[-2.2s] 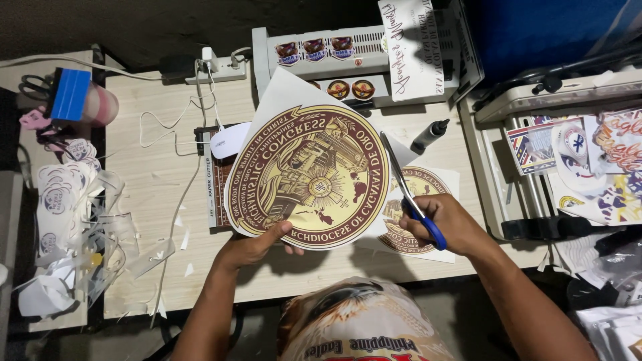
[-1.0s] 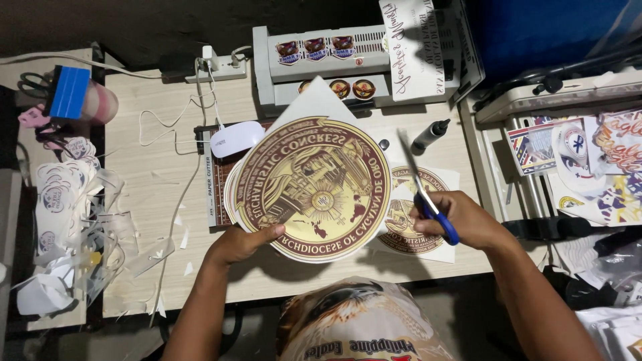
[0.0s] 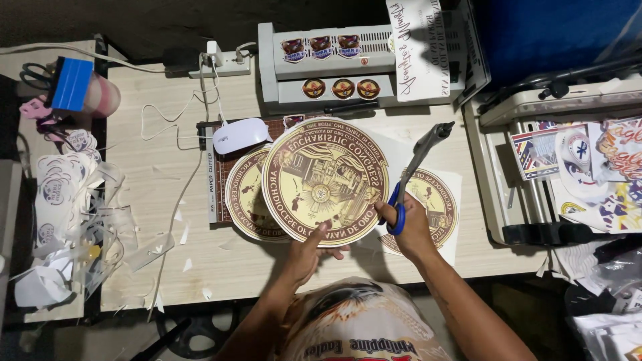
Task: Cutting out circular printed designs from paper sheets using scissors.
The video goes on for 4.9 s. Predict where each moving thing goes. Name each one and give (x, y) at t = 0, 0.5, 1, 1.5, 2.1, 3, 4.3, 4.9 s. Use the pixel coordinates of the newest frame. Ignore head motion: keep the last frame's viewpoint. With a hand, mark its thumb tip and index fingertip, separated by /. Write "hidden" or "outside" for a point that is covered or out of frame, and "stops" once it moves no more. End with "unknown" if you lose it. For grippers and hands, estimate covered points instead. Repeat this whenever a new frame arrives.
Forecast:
blue-handled scissors: (405, 180) (372, 214) (371, 208) (374, 209) (375, 207) (382, 206) (399, 204) (401, 202)
paper sheet with round maroon and gold seal: (326, 182) (286, 166) (296, 173) (294, 173) (297, 172) (293, 168) (302, 167) (309, 172)
left hand: (326, 225)/(334, 216) (296, 212)/(309, 206) (305, 221)/(321, 215) (305, 219)/(322, 212) (307, 221)/(324, 215) (301, 218)/(314, 212) (293, 219)/(305, 214) (294, 222)/(305, 210)
right hand: (378, 204)/(380, 206) (359, 239)/(360, 238) (357, 232)/(359, 234) (359, 236)/(361, 236) (362, 234)/(365, 238) (371, 232)/(379, 240) (389, 231)/(395, 234) (391, 226)/(401, 234)

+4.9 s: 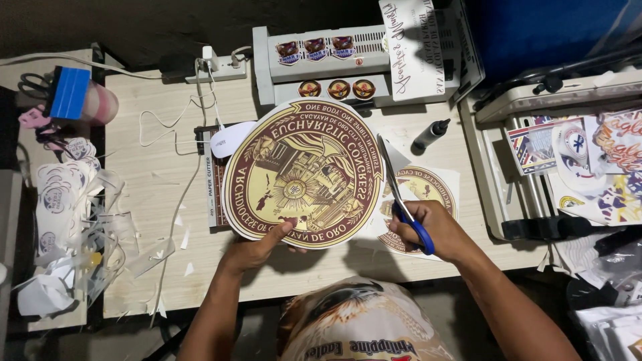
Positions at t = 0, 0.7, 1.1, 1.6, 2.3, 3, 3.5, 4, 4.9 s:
blue-handled scissors: (398, 201) (402, 201) (404, 201) (424, 183) (402, 194) (433, 172) (435, 163) (439, 169) (434, 174)
paper sheet with round maroon and gold seal: (305, 173) (310, 178) (308, 178) (323, 197) (304, 200) (272, 190) (269, 186) (274, 196) (244, 215)
left hand: (291, 223)/(302, 211) (289, 225)/(300, 215) (287, 224)/(297, 216) (291, 234)/(298, 224) (267, 223)/(270, 214) (237, 211)/(227, 197) (277, 223)/(272, 211) (300, 234)/(296, 221) (305, 268)/(306, 253)
right hand: (389, 225)/(399, 233) (394, 228)/(401, 232) (396, 226)/(408, 235) (405, 206)/(400, 195) (383, 211)/(383, 209) (444, 195)/(451, 177) (453, 178)/(450, 168) (457, 184)/(453, 175) (453, 192)/(454, 184)

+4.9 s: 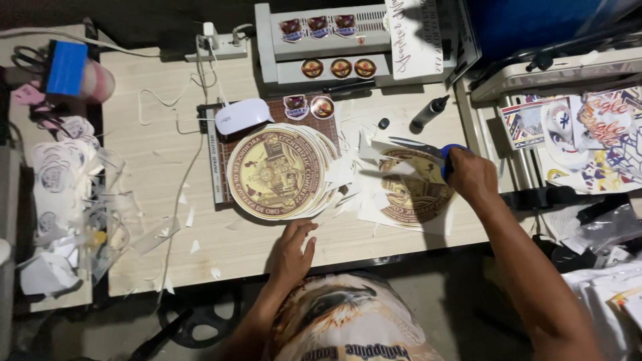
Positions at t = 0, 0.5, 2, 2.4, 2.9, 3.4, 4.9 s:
blue-handled scissors: (433, 151) (457, 151) (459, 112) (386, 188) (400, 182) (402, 178) (406, 190)
paper sheet with round maroon and gold seal: (413, 185) (432, 171) (334, 154) (279, 115) (293, 130) (311, 140) (305, 143)
left hand: (313, 239)/(314, 225) (310, 241)/(312, 227) (325, 198)/(328, 205) (306, 162)/(317, 153) (291, 184)/(288, 177) (312, 193)/(312, 188) (296, 201)/(302, 192)
right hand: (450, 168)/(452, 160) (480, 167)/(485, 164) (427, 139)/(435, 118) (372, 208)/(371, 203) (386, 211)/(385, 202) (387, 207)/(391, 206) (397, 216)/(396, 219)

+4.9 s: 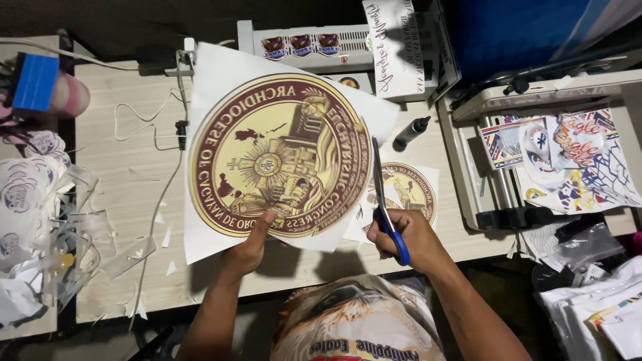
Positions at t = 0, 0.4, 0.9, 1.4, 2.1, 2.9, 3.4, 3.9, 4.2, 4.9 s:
blue-handled scissors: (382, 207) (386, 205) (389, 205) (391, 203) (395, 206) (411, 166) (410, 169) (406, 170) (372, 199) (372, 198)
paper sheet with round maroon and gold seal: (282, 158) (289, 167) (285, 167) (291, 176) (292, 180) (314, 210) (316, 162) (307, 160) (285, 153) (290, 158)
left hand: (271, 219)/(278, 209) (271, 219)/(282, 215) (262, 215)/(272, 204) (260, 218)/(264, 202) (257, 217)/(262, 197) (261, 223)/(270, 198) (296, 252)/(311, 219) (300, 207)/(314, 210) (285, 203)/(301, 209) (292, 208)/(310, 210)
right hand: (373, 233)/(373, 236) (370, 232)/(371, 234) (377, 230)/(384, 237) (379, 233)/(384, 234) (385, 237)/(391, 240) (385, 195)/(388, 184) (379, 187)/(381, 188) (380, 191)/(382, 181) (355, 222)/(355, 214) (355, 221)/(358, 224)

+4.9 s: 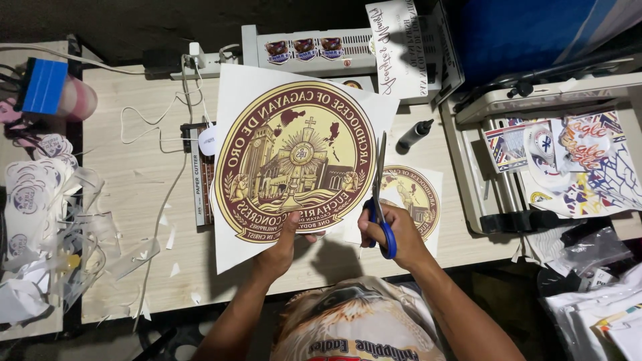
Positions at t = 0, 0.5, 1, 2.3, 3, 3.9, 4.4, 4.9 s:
blue-handled scissors: (376, 201) (381, 202) (386, 204) (394, 199) (402, 202) (407, 203) (418, 173) (418, 165)
paper sheet with round maroon and gold seal: (294, 160) (291, 159) (290, 158) (293, 171) (295, 177) (296, 181) (314, 208) (320, 163)
left hand: (296, 211)/(313, 212) (291, 211)/(305, 210) (287, 212)/(303, 215) (278, 216)/(290, 223) (272, 220)/(285, 226) (269, 224)/(280, 217) (267, 234)/(276, 213) (283, 230)/(306, 201)
right hand: (359, 223)/(362, 227) (368, 224)/(371, 231) (373, 231)/(377, 236) (383, 228)/(388, 229) (392, 227)/(401, 235) (395, 228)/(404, 234) (397, 208)/(392, 189) (388, 186)/(389, 186)

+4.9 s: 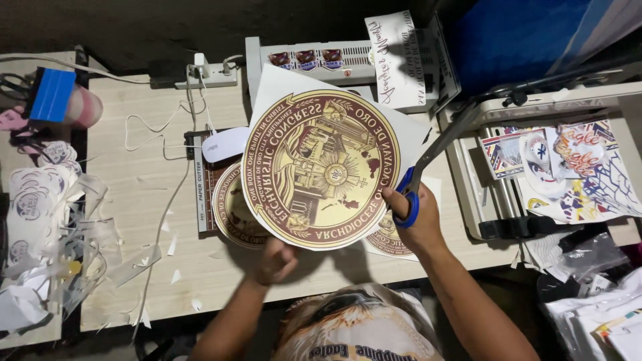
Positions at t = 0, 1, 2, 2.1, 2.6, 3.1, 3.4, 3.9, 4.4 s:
blue-handled scissors: (416, 170) (377, 207) (381, 210) (381, 210) (383, 213) (389, 210) stops
paper sheet with round maroon and gold seal: (321, 168) (296, 165) (296, 166) (296, 166) (292, 165) (301, 168) (298, 168) (300, 168) (300, 176)
left hand: (286, 234)/(307, 206) (299, 218)/(315, 231) (300, 222)/(315, 224) (300, 222)/(316, 222) (290, 221)/(307, 221) (288, 221)/(300, 221) (285, 222)/(294, 218) (280, 220)/(291, 215) (281, 224)/(292, 224)
right hand: (388, 190)/(388, 191) (360, 231)/(361, 232) (362, 233)/(365, 235) (362, 233)/(366, 237) (368, 236)/(372, 245) (375, 236)/(377, 238) (372, 232)/(376, 241) (376, 234)/(383, 241) (379, 231)/(382, 236)

